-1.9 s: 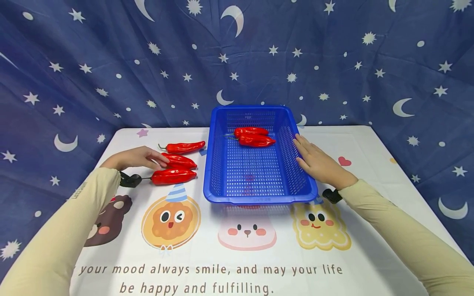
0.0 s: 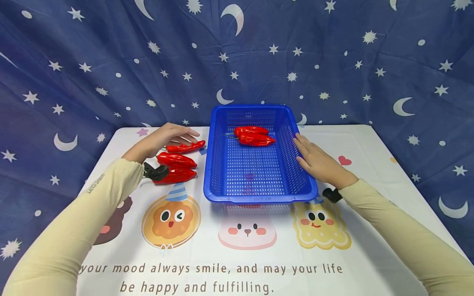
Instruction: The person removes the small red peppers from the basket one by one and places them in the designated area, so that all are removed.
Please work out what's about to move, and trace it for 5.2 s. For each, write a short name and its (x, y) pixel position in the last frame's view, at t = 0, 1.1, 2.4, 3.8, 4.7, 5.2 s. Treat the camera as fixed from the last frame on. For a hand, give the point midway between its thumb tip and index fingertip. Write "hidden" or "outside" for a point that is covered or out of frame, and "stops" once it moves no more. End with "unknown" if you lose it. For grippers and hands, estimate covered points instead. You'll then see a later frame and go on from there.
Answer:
left hand: (194, 132) (225, 123) (248, 121) (250, 123) stops

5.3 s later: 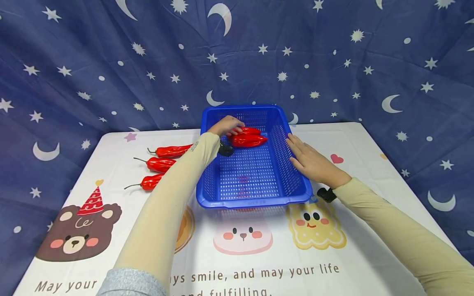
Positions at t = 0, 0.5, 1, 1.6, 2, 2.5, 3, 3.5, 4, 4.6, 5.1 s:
red pepper: (249, 141) (249, 141) (249, 142) (251, 146) (253, 149) (253, 150) (254, 153) stops
left hand: (243, 126) (242, 134) (241, 139) (242, 145) (245, 148) (247, 149) (245, 152) stops

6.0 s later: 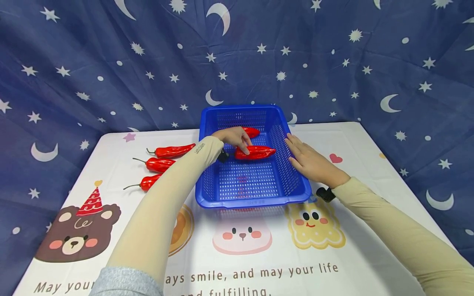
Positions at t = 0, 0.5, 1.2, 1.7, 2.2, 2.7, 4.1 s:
red pepper: (254, 153) (252, 147) (249, 141) (248, 140) (243, 140) (233, 139) (198, 142)
left hand: (249, 151) (246, 146) (244, 139) (244, 138) (237, 138) (227, 136) (190, 141)

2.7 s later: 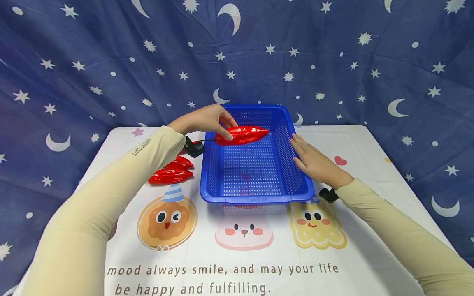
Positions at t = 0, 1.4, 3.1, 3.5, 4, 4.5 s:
red pepper: (240, 136) (205, 139) (147, 139) (137, 143) (131, 150) (126, 161)
left hand: (234, 133) (198, 138) (142, 139) (132, 142) (127, 149) (122, 160)

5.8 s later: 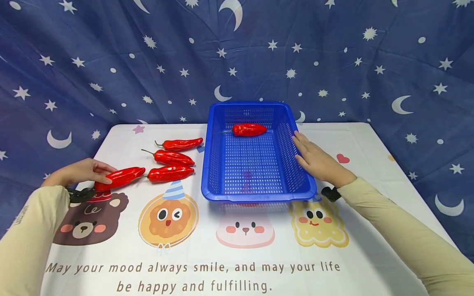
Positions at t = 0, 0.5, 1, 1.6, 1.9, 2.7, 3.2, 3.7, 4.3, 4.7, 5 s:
left hand: (115, 178) (112, 182) (111, 183) (111, 182) (113, 180) (116, 163) (120, 150) (132, 141) (156, 135) (172, 130) (185, 127)

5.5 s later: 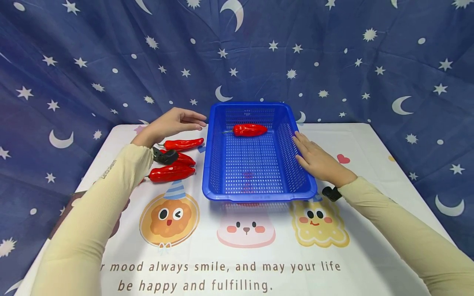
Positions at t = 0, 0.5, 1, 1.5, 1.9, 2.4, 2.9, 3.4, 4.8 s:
left hand: (202, 124) (216, 120) (230, 120) (239, 120) (245, 120) (247, 118) (248, 118) (249, 119) (245, 122)

